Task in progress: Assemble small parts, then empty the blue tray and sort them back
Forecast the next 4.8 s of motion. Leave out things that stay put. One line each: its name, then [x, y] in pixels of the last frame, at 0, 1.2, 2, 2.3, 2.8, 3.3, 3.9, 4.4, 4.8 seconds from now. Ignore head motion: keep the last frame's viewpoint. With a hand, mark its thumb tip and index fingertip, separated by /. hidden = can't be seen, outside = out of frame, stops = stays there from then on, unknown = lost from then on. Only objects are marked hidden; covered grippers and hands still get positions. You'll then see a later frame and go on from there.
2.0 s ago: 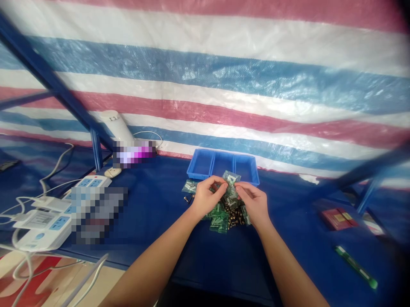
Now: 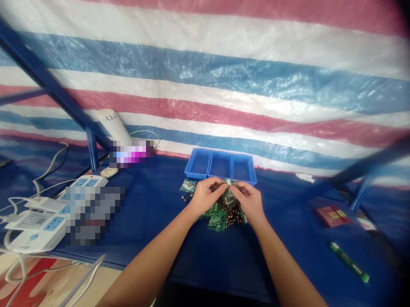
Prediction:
left hand: [227, 186]/[226, 190] [230, 189]/[227, 192] [228, 187]/[227, 188] [228, 187]/[228, 189] [226, 184]/[225, 183] [223, 184]/[225, 182] [225, 184]/[224, 178] [226, 185]/[225, 184] [223, 181]/[222, 182]
right hand: [232, 188]/[231, 186] [234, 187]/[234, 183] [231, 188]/[232, 184] [229, 190]/[233, 178] [235, 185]/[235, 184] stops

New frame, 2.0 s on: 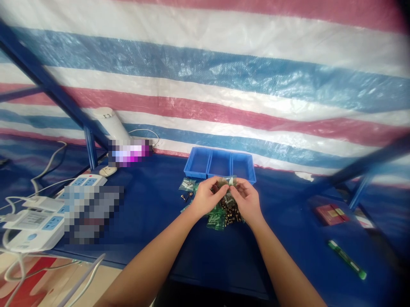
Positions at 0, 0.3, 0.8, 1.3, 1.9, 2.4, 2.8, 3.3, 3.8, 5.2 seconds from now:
small green plastic parts bag: [229, 182] [230, 184] [230, 183] [229, 183] [229, 186] [230, 187] [228, 186] [227, 177] [206, 165] [201, 160]
left hand: [227, 187]/[227, 188] [227, 187]/[227, 188] [225, 183]/[224, 183] [222, 184]/[224, 182] [224, 184]/[223, 177] [225, 184]/[224, 184] [222, 181]/[221, 182] [224, 184]/[223, 181] [208, 178]/[208, 173] [222, 188]/[225, 188]
right hand: [230, 188]/[231, 183] [228, 190]/[232, 177] [234, 184]/[234, 183] [235, 185]/[236, 183] [235, 185]/[234, 182] [236, 184]/[235, 183] [236, 184]/[235, 182] [234, 186]/[234, 183] [233, 186]/[230, 183] [228, 194]/[222, 190]

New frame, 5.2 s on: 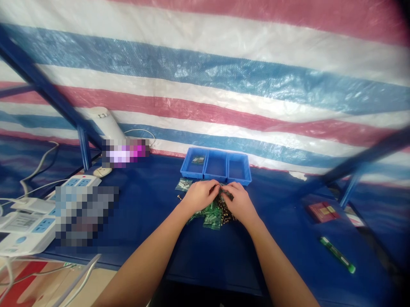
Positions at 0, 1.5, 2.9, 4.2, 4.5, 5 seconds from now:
small green plastic parts bag: [223, 190] [223, 182] [224, 180] [223, 183] [223, 181] [222, 179]
left hand: [218, 188]/[221, 188] [219, 181]/[217, 185] [219, 183]/[219, 181] [220, 183]/[219, 184] [219, 180]/[217, 181] [217, 180]/[217, 181]
right hand: [224, 193]/[219, 190] [231, 183]/[228, 183] [230, 184]/[232, 184] [231, 184]/[233, 176] [230, 184]/[230, 181] [231, 184]/[228, 181]

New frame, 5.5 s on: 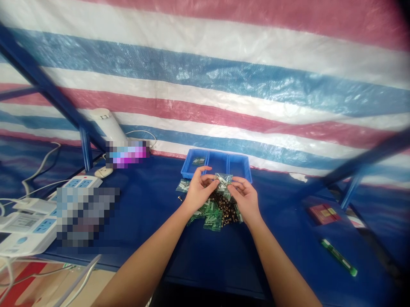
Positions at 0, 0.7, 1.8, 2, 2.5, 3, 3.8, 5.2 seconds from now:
small green plastic parts bag: [223, 181] [224, 183] [194, 172] [194, 171] stops
small green plastic parts bag: hidden hidden hidden [228, 195] [225, 193] [226, 192] [222, 182] [222, 182]
left hand: [219, 182]/[214, 171] [220, 182]/[221, 181] [196, 170]/[198, 170] [202, 173]/[204, 173] [214, 182]/[217, 181] [215, 183]/[218, 183] [218, 185]/[222, 178] [219, 182]/[218, 182]
right hand: [230, 187]/[232, 180] [231, 186]/[232, 182] [228, 189]/[225, 187] [226, 196]/[223, 190] [227, 194]/[220, 190] [226, 194]/[223, 189] [229, 191]/[221, 191] [230, 185]/[230, 184]

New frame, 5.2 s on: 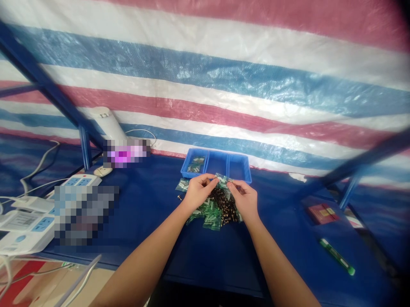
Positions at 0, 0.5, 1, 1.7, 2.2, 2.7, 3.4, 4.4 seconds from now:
left hand: [218, 181]/[218, 181] [217, 180]/[219, 179] [220, 184]/[221, 182] [221, 184]/[219, 177] [219, 183]/[219, 181] [217, 182]/[220, 181] [220, 186]/[225, 185] [219, 183]/[217, 182]

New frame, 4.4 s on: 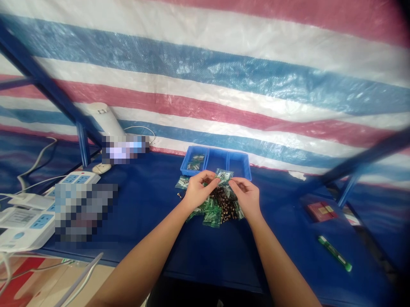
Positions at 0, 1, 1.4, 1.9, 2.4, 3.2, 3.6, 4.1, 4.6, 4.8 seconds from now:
small green plastic parts bag: [224, 177] [224, 181] [224, 182] [222, 176] [199, 158] stops
small green plastic parts bag: hidden hidden hidden hidden hidden [230, 191] [230, 191] [224, 181] [227, 183] [225, 178]
left hand: [219, 181]/[217, 180] [218, 181]/[219, 175] [217, 180]/[217, 180] [216, 179]/[218, 177] [197, 169]/[196, 164] [198, 167]/[201, 166] [211, 178]/[215, 175] [217, 182]/[221, 177] [222, 184]/[222, 182] [220, 181]/[219, 180]
right hand: [231, 182]/[232, 180] [231, 183]/[235, 177] [230, 182]/[232, 177] [232, 183]/[230, 179] [234, 182]/[229, 177] [226, 190]/[224, 185] [229, 191]/[228, 185] [231, 184]/[229, 178] [233, 182]/[237, 173] [231, 182]/[233, 175]

